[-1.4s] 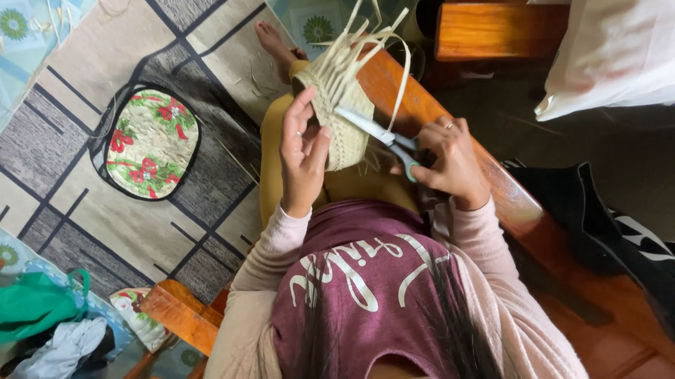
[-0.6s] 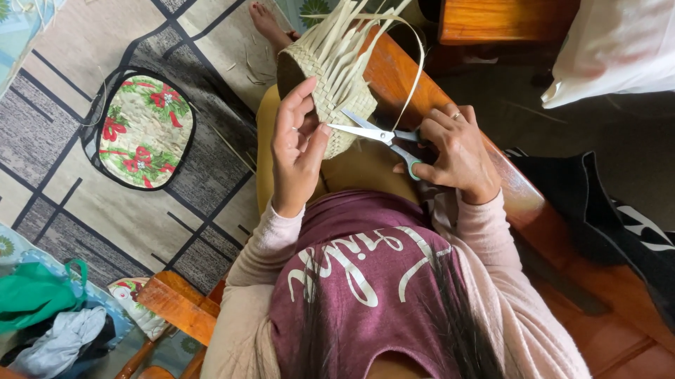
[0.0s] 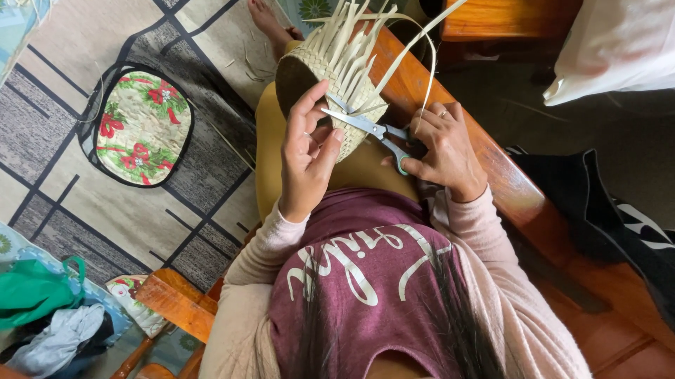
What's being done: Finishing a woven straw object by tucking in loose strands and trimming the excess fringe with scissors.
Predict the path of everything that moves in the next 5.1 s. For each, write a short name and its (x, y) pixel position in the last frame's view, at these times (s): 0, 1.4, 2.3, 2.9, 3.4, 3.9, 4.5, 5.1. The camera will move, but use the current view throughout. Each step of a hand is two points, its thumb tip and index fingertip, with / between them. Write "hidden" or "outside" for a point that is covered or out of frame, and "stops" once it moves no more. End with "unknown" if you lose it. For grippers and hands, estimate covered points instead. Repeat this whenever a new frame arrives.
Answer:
gray-handled scissors: (378, 131) (404, 131) (380, 135) (378, 133) (393, 137) (387, 138) (381, 136) (381, 135)
left hand: (338, 134)/(323, 89) (322, 132)/(299, 85) (336, 138)/(318, 89) (327, 132)/(313, 92) (323, 129)/(304, 87) (321, 129)/(298, 86) (339, 141)/(317, 94) (336, 138)/(311, 91)
right hand: (391, 160)/(415, 147) (418, 159)/(448, 151) (385, 165)/(419, 150) (386, 159)/(415, 149) (412, 171)/(434, 152) (398, 162)/(431, 150) (392, 163)/(422, 149) (392, 166)/(425, 146)

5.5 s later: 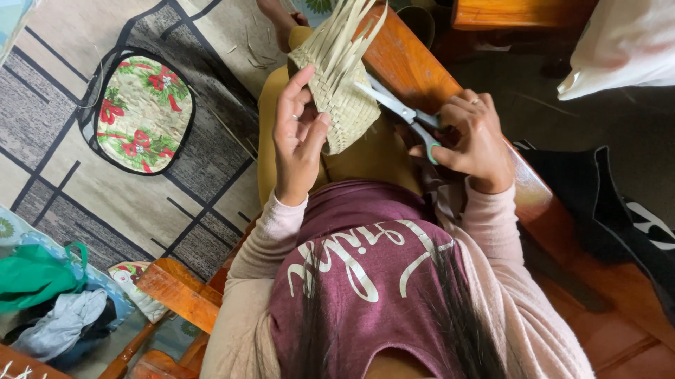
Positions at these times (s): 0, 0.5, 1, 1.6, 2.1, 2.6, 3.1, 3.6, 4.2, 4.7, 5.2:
woven straw basket: (333, 89) (330, 88) (322, 96) (315, 100) (308, 97) (310, 94) (311, 100) (307, 106) (306, 116) (303, 118) (300, 123)
gray-handled scissors: (408, 114) (393, 132) (387, 133) (370, 134) (368, 131) (389, 122) (378, 139) (367, 138) (361, 137) (363, 136) (365, 142)
left hand: (324, 114)/(308, 73) (323, 119)/(306, 77) (316, 123)/(293, 80) (324, 131)/(302, 89) (318, 129)/(295, 87) (303, 122)/(282, 83) (303, 127)/(281, 88) (314, 134)/(291, 96) (308, 129)/(290, 90) (312, 131)/(291, 92) (313, 135)/(295, 96)
right hand: (414, 152)/(452, 136) (405, 171)/(438, 146) (398, 169)/(435, 144) (375, 167)/(412, 149) (376, 165)/(414, 143) (397, 159)/(427, 142) (393, 177)/(421, 148) (373, 175)/(414, 152) (373, 171)/(405, 149) (375, 170)/(400, 148) (377, 177)/(402, 155)

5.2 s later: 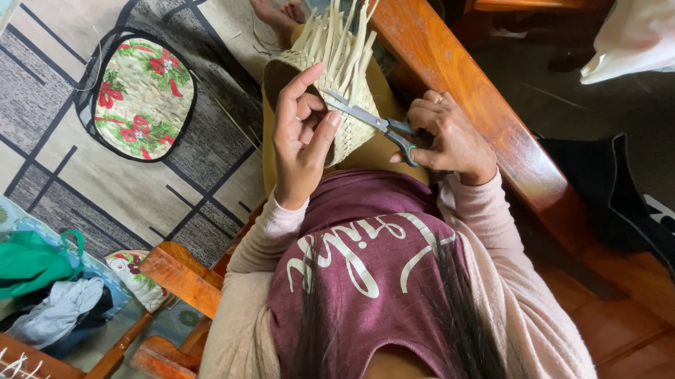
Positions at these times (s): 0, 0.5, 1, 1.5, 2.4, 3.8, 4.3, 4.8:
woven straw basket: (321, 99) (323, 96) (319, 102) (314, 100) (324, 84) (337, 94) (338, 88) (341, 88)
gray-handled scissors: (382, 125) (379, 129) (375, 132) (372, 129) (387, 131) (381, 125) (408, 111) (396, 132)
left hand: (334, 112)/(316, 70) (332, 120)/(317, 76) (332, 125)/(315, 82) (328, 121)/(311, 80) (319, 112)/(307, 75) (343, 118)/(301, 67) (331, 113)/(302, 64) (331, 115)/(307, 65)
right hand: (393, 161)/(418, 139) (387, 168)/(417, 137) (387, 172)/(416, 145) (382, 168)/(413, 143) (399, 173)/(430, 143) (390, 166)/(422, 138) (416, 155)/(448, 133) (411, 173)/(436, 143)

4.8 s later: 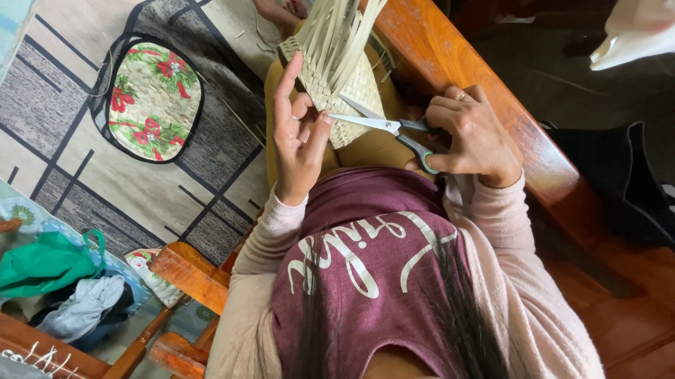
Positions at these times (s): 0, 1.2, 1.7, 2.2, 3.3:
woven straw basket: (332, 84) (332, 92) (332, 96) (328, 105) (378, 136)
gray-handled scissors: (393, 126) (377, 122) (374, 119) (408, 136) (419, 162)
left hand: (324, 112)/(296, 63) (332, 114)/(302, 67) (327, 110)/(298, 65) (323, 135)/(300, 96) (380, 173)/(355, 135)
right hand: (410, 168)/(435, 137) (387, 164)/(424, 137) (386, 153)/(417, 134) (422, 179)/(456, 148) (427, 198)/(464, 174)

